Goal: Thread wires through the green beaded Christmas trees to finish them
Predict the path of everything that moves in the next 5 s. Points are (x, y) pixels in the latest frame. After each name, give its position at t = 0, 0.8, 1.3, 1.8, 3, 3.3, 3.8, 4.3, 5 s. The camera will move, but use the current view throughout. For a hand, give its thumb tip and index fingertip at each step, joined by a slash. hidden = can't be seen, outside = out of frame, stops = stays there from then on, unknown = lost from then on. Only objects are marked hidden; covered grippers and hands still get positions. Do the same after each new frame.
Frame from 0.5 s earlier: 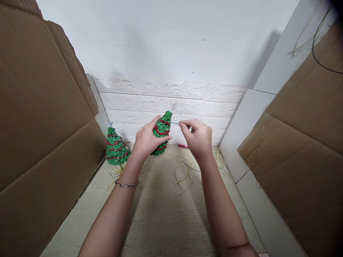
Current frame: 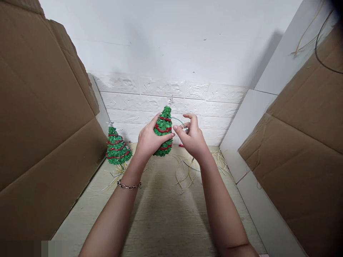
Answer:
green beaded Christmas tree: (163, 132) (167, 134) (161, 131) (168, 138) (175, 160) (183, 146) (174, 135) (163, 130) (160, 129)
thin green wire: (183, 125) (180, 127) (184, 123) (182, 123) (180, 196) (182, 178) (168, 165) (163, 161) (162, 163)
thin green wire: (190, 167) (190, 167) (190, 167) (190, 167) (190, 167) (190, 167) (190, 167) (189, 165) (200, 136)
left hand: (173, 133)/(160, 113) (175, 139)/(166, 116) (170, 133)/(157, 112) (178, 141)/(169, 118) (176, 160)/(185, 146) (181, 143)/(182, 133) (181, 139)/(171, 124) (172, 131)/(161, 119) (169, 130)/(160, 122)
right hand: (174, 128)/(181, 117) (180, 125)/(178, 129) (185, 126)/(184, 124) (178, 126)/(181, 120) (176, 131)/(173, 134) (182, 122)/(183, 123) (187, 118)/(184, 117) (184, 165)/(185, 160) (211, 120)/(206, 120)

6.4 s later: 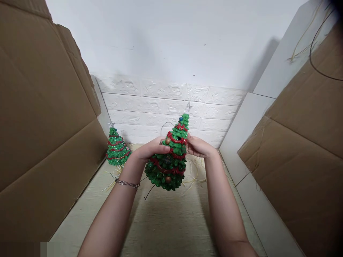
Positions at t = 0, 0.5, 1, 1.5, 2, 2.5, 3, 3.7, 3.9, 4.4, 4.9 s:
green beaded Christmas tree: (171, 157) (174, 160) (162, 157) (156, 162) (158, 160) (158, 159) (155, 156) (158, 171) (158, 171) (155, 170) (162, 163)
thin green wire: (149, 192) (149, 189) (144, 191) (140, 190) (137, 188) (138, 189) (136, 189) (131, 208) (131, 208) (131, 209) (141, 198)
thin green wire: (167, 124) (179, 120) (192, 124) (202, 137) (197, 148) (193, 157) (202, 149) (200, 183) (193, 172) (194, 174) (189, 165)
left hand: (172, 151)/(182, 148) (178, 162)/(186, 152) (156, 152)/(176, 142) (145, 158)/(170, 149) (153, 157)/(170, 150) (153, 156)/(170, 146) (150, 152)/(166, 140) (149, 166)/(176, 156) (153, 165)/(177, 159) (154, 157)/(174, 154) (157, 156)/(177, 146)
right hand: (184, 134)/(179, 149) (182, 130)/(178, 129) (195, 116)/(192, 122) (227, 111)/(223, 115) (192, 129)/(189, 130) (180, 133)/(179, 136) (198, 128)/(194, 133) (179, 158)/(187, 164) (180, 157)/(184, 165) (178, 149)/(177, 159) (183, 132)/(182, 136)

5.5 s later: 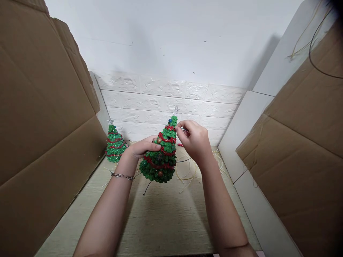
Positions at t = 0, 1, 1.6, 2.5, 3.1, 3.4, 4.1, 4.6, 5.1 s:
green beaded Christmas tree: (163, 153) (163, 148) (164, 148) (164, 146) (165, 146) (163, 150) (161, 152) (161, 150) (163, 151)
thin green wire: (147, 188) (150, 183) (152, 181) (152, 180) (155, 181) (150, 184) (143, 183) (149, 183) (148, 183)
thin green wire: (185, 160) (183, 150) (185, 156) (186, 154) (187, 158) (186, 157) (187, 158) (184, 159) (189, 161)
left hand: (161, 149)/(175, 141) (163, 146)/(172, 139) (169, 149)/(173, 141) (167, 146)/(171, 141) (167, 146)/(173, 142) (164, 150)/(171, 143) (159, 154)/(170, 145) (161, 149)/(169, 143) (165, 152)/(171, 144)
right hand: (178, 128)/(177, 131) (182, 126)/(177, 121) (181, 128)/(180, 121) (185, 121)/(185, 125) (180, 124)/(180, 128) (179, 124)/(178, 128) (182, 123)/(181, 127) (177, 128)/(172, 128) (181, 128)/(178, 132)

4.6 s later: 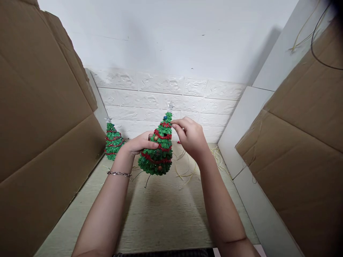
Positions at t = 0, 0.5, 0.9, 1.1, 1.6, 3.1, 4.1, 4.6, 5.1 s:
green beaded Christmas tree: (159, 147) (162, 149) (160, 139) (162, 143) (161, 141) (161, 140) (163, 146) (163, 146) (159, 144)
thin green wire: (147, 181) (146, 181) (154, 174) (151, 176) (153, 175) (154, 174) (149, 180) (148, 181) (144, 176)
thin green wire: (182, 156) (187, 158) (186, 135) (184, 122) (187, 123) (187, 119) (183, 124) (186, 122) (179, 121)
left hand: (159, 147)/(168, 140) (163, 150)/(170, 141) (162, 141)/(166, 136) (165, 145)/(169, 137) (165, 142)/(167, 136) (166, 141)/(167, 135) (169, 148)/(173, 138) (169, 148)/(172, 138) (165, 146)/(168, 136)
right hand: (175, 125)/(170, 126) (180, 125)/(176, 129) (181, 125)/(180, 122) (183, 122)/(180, 125) (186, 126)/(184, 127) (190, 118)/(188, 121) (184, 125)/(180, 129) (190, 122)/(188, 124) (182, 120)/(181, 120)

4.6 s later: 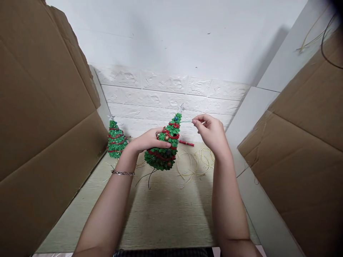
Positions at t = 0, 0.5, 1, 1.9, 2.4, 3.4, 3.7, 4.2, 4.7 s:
green beaded Christmas tree: (166, 144) (162, 142) (160, 140) (154, 138) (166, 153) (164, 148) (166, 155) (168, 157) (162, 150)
thin green wire: (150, 178) (147, 174) (147, 173) (143, 171) (143, 184) (145, 182) (143, 185) stops
thin green wire: (189, 121) (182, 120) hidden hidden hidden hidden hidden hidden hidden
thin yellow wire: hidden hidden hidden (195, 157) (192, 129) (183, 137) (170, 129) (177, 128) (184, 127)
left hand: (172, 146)/(174, 137) (167, 144)/(171, 134) (165, 142)/(168, 135) (159, 139)/(160, 134) (168, 156)/(173, 148) (162, 151)/(170, 142) (164, 157)/(172, 148) (165, 160)/(179, 150) (158, 148)/(174, 137)
right hand: (193, 121)/(192, 123) (185, 119)/(184, 119) (190, 127)/(190, 124) (192, 139)/(195, 142) (188, 124)/(191, 125) (192, 123)/(198, 118) (173, 136)/(172, 141) (168, 137)/(169, 135) (193, 117)/(194, 117)

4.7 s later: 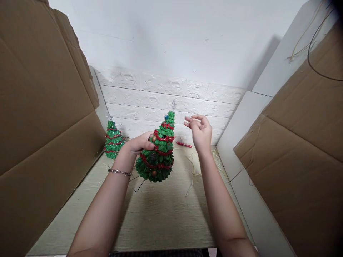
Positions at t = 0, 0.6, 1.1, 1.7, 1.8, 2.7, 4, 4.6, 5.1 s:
green beaded Christmas tree: (159, 151) (158, 153) (165, 157) (161, 142) (160, 140) (157, 134) stops
thin yellow wire: (181, 128) (177, 128) (192, 127) (175, 134) (173, 139) (168, 152) (168, 154) (168, 154) (167, 157)
left hand: (155, 149)/(172, 138) (153, 153)/(173, 141) (171, 161)/(176, 151) (169, 149)/(164, 136) (167, 147)/(163, 135) (165, 139)/(165, 126) (164, 139)/(163, 128) stops
right hand: (190, 119)/(191, 119) (180, 122)/(173, 125) (201, 116)/(207, 116) (188, 124)/(186, 125) (184, 128)/(183, 129) (173, 134)/(170, 135) (168, 134)/(166, 135) (169, 134)/(167, 135) (170, 136)/(162, 133)

